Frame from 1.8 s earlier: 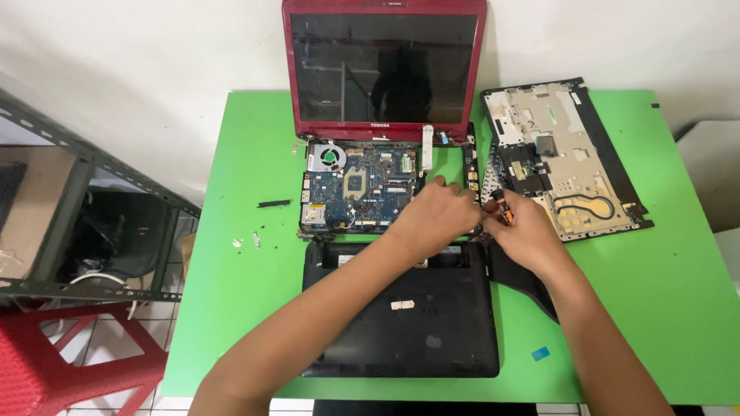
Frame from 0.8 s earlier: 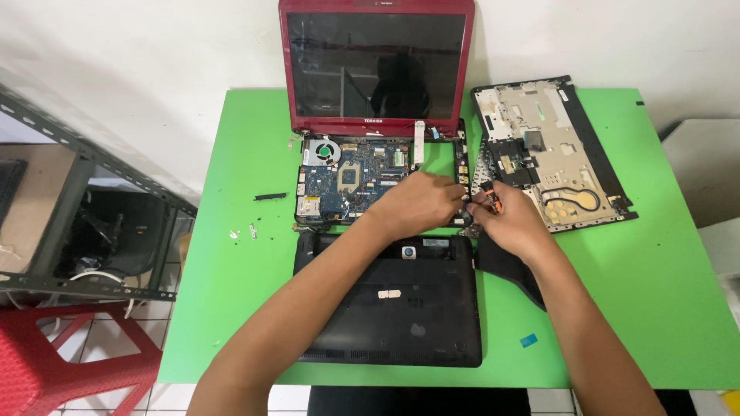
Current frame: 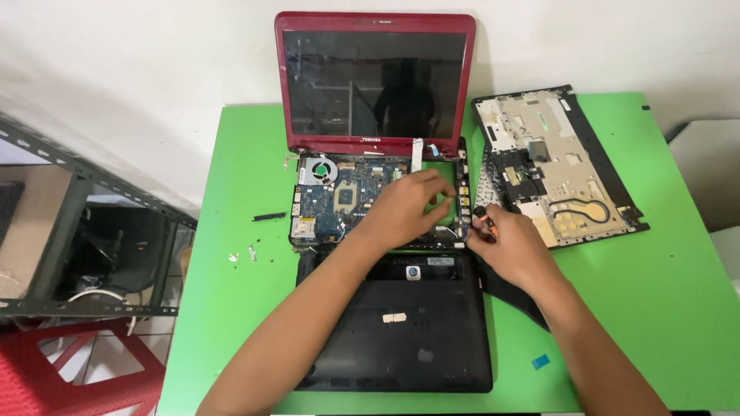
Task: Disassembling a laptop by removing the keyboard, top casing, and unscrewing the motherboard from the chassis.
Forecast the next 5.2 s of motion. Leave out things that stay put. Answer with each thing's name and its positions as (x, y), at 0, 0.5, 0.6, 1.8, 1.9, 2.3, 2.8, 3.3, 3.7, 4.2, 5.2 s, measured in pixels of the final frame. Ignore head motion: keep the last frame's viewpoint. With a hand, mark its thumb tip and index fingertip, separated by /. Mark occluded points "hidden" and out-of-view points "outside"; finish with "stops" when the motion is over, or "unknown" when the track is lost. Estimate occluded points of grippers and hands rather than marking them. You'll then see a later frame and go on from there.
orange and black screwdriver: (488, 224) (489, 222) (489, 222) (489, 222) (488, 222) (483, 227) (483, 230) (493, 221) (515, 199) (485, 151) (479, 156)
red laptop screen: (373, 83) (373, 83) (373, 83) (357, 68) stops
left hand: (449, 203)/(448, 199) (434, 184)/(441, 177) (423, 168)/(429, 157) (285, 84)/(283, 81) (285, 87)/(287, 90) (335, 97)/(344, 82) (458, 235)/(458, 202) (455, 225)/(440, 213) (454, 240)/(440, 233) stops
right hand: (467, 237)/(481, 236) (468, 238)/(481, 233) (468, 237)/(481, 232) (471, 233)/(489, 234) (470, 232)/(483, 234) (468, 237)/(479, 235) (468, 236)/(485, 241) (474, 229)/(487, 237) (513, 189)/(491, 204) (493, 127)/(482, 148) (488, 131)/(477, 153)

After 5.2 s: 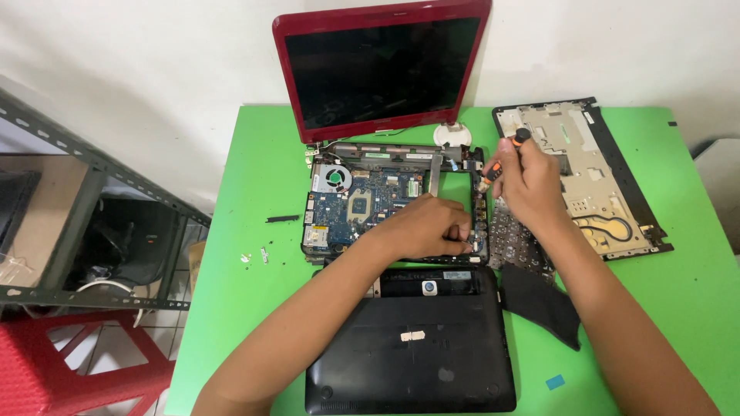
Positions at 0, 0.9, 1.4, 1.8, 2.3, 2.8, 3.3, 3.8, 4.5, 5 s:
left hand: (465, 252)/(458, 241) (464, 251)/(458, 241) (457, 169)/(459, 158) (478, 181)/(487, 166) (484, 188)/(493, 160) (491, 176)/(500, 137) (489, 171)/(499, 154) (486, 182)/(495, 160) (494, 183)/(502, 163) (495, 178)/(504, 158)
right hand: (508, 142)/(495, 163) (497, 143)/(498, 166) (496, 154)/(503, 138) (496, 154)/(493, 124) (496, 163)/(499, 133) (494, 161)/(506, 135) (500, 162)/(507, 139) (490, 162)/(499, 142) (501, 156)/(510, 144) (510, 156)/(520, 137)

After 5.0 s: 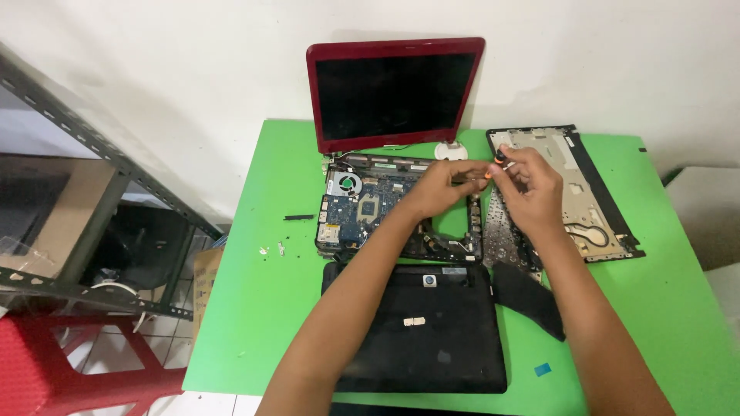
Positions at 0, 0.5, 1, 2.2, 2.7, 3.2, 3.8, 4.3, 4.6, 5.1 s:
orange and black screwdriver: (493, 169) (492, 170) (493, 169) (489, 174) (493, 173) (488, 170) (491, 168) (500, 167) (513, 166) (527, 165)
left hand: (485, 186)/(492, 169) (490, 186)/(492, 171) (490, 186)/(485, 179) (490, 195)/(488, 174) (494, 196)/(485, 181) (490, 190)/(487, 173) (485, 190)/(485, 175) (482, 186)/(483, 170) (474, 177)/(478, 170) (470, 180)/(471, 177)
right hand: (497, 167)/(505, 150) (496, 167)/(500, 155) (498, 166)/(503, 151) (488, 164)/(493, 149) (494, 162)/(496, 145) (493, 164)/(507, 131) (489, 168)/(500, 144) (506, 164)/(519, 139) (530, 157)/(546, 136) (552, 156)/(571, 146)

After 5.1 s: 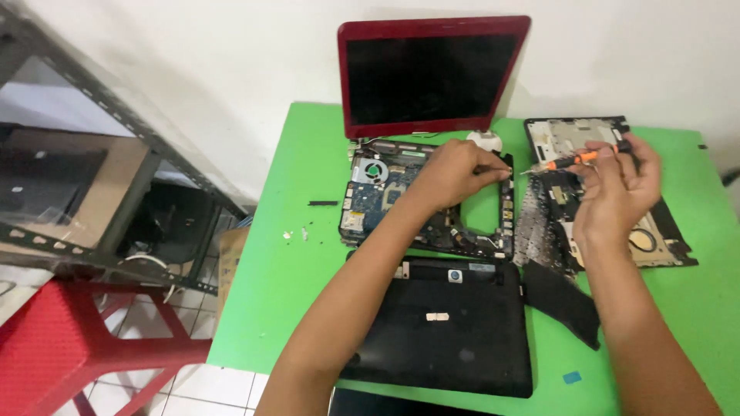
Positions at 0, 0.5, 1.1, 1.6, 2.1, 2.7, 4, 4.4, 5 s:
orange and black screwdriver: (571, 159) (562, 167) (564, 168) (576, 167) (572, 169) (567, 171) (566, 171) (569, 167) (553, 174)
small blue port board with ribbon cable: (508, 207) (508, 207) (508, 207) (508, 207) (508, 207) (498, 213) (466, 302) (468, 309) (468, 309)
left hand: (506, 174)/(508, 170) (327, 223)/(330, 214) (319, 231)/(322, 224) (476, 236)/(477, 229) (483, 247)/(483, 234) (497, 193)/(495, 191) (485, 283)/(461, 268) (483, 229)/(469, 228) (474, 215)/(470, 209)
right hand: (602, 151)/(625, 140) (584, 158)/(610, 149) (587, 160)/(612, 146) (605, 157)/(622, 151) (599, 158)/(616, 151) (592, 159)/(608, 151) (586, 159)/(599, 151) (587, 155)/(603, 138) (571, 162)/(579, 146)

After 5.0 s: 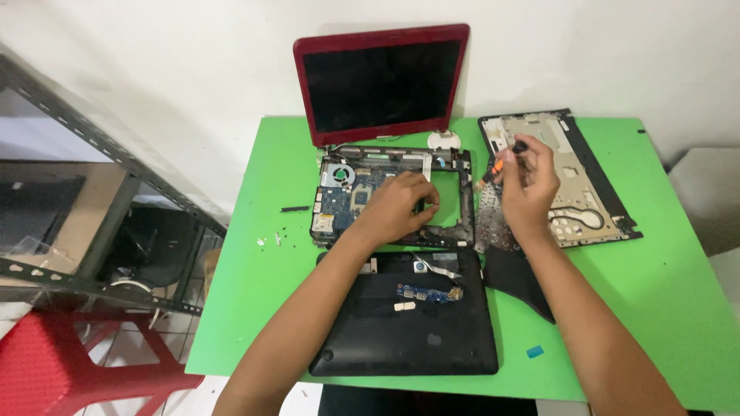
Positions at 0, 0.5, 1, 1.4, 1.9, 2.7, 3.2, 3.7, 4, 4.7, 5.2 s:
orange and black screwdriver: (497, 166) (508, 168) (509, 170) (509, 171) (511, 161) (491, 166) (489, 167) (504, 159) (486, 129) (478, 133) (478, 133)
left hand: (434, 211)/(430, 206) (467, 180)/(470, 169) (466, 175)/(463, 172) (467, 166)/(463, 164) (450, 161)/(450, 160) (451, 170)/(450, 168) (451, 167)/(453, 160) (449, 173)/(451, 163) (447, 172)/(449, 154) (446, 161)/(451, 157) (446, 161)/(448, 156)
right hand: (511, 154)/(516, 139) (528, 152)/(530, 145) (529, 152)/(530, 146) (526, 153)/(528, 148) (533, 152)/(539, 141) (510, 158)/(513, 142) (503, 158)/(508, 144) (522, 151)/(530, 138) (503, 115)/(505, 100) (492, 120)/(492, 105) (493, 119)/(492, 103)

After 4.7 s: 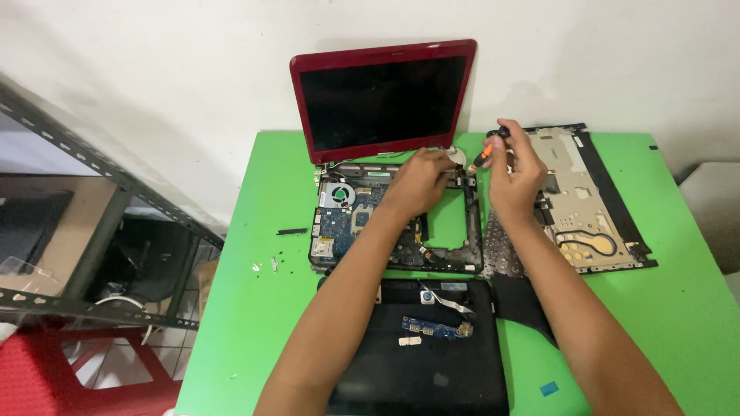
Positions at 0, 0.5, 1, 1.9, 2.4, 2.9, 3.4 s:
left hand: (450, 176)/(455, 172) (451, 177)/(453, 171) (450, 178)/(452, 172) (452, 177)/(453, 173) (451, 176)/(455, 168) (475, 169)/(477, 144) (476, 167)/(480, 151)
right hand: (501, 138)/(500, 122) (502, 137)/(501, 120) (503, 137)/(503, 121) (506, 138)/(506, 121) (483, 137)/(486, 119) (484, 133)/(483, 112) (488, 136)/(493, 120)

